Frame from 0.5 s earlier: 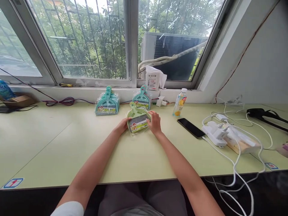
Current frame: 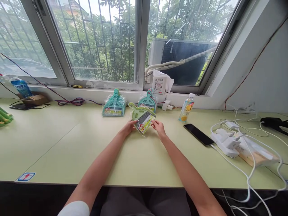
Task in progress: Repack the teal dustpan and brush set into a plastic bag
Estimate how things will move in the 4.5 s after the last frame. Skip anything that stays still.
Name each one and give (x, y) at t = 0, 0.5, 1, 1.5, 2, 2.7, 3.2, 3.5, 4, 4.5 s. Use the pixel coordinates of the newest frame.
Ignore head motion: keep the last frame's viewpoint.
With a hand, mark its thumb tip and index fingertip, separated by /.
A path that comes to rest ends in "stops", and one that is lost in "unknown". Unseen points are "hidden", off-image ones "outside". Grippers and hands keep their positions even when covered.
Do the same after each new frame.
light green dustpan: (142, 118) (141, 116) (146, 117) (148, 117) (146, 121) (148, 122) (146, 120) (141, 124) (147, 131) (145, 131)
green brush with gray bristles: (142, 116) (140, 115) (146, 117) (147, 117) (146, 120) (148, 121) (146, 120) (141, 124) (145, 131) (156, 126)
clear plastic bag: (143, 119) (142, 118) (146, 118) (148, 118) (143, 120) (116, 115) (106, 124) stops
colorful paper label: (147, 124) (147, 121) (152, 123) (152, 119) (151, 123) (154, 123) (153, 120) (163, 119) (189, 129) (189, 129)
left hand: (138, 121)/(138, 118) (136, 120)/(137, 117) (140, 122)/(142, 117) (143, 123)/(145, 122) (134, 116)/(136, 119) (115, 114)/(116, 115) (131, 115)/(134, 115) (133, 118)/(136, 118) (141, 120)/(144, 123) (140, 120)/(143, 123)
right hand: (152, 120)/(151, 122) (152, 123)/(153, 118) (153, 122)/(155, 122) (154, 118)/(155, 117) (151, 120)/(154, 119) (153, 121)/(155, 119) (154, 119)/(155, 119) (164, 119)/(159, 123) (150, 122)/(151, 125) (153, 117)/(153, 120)

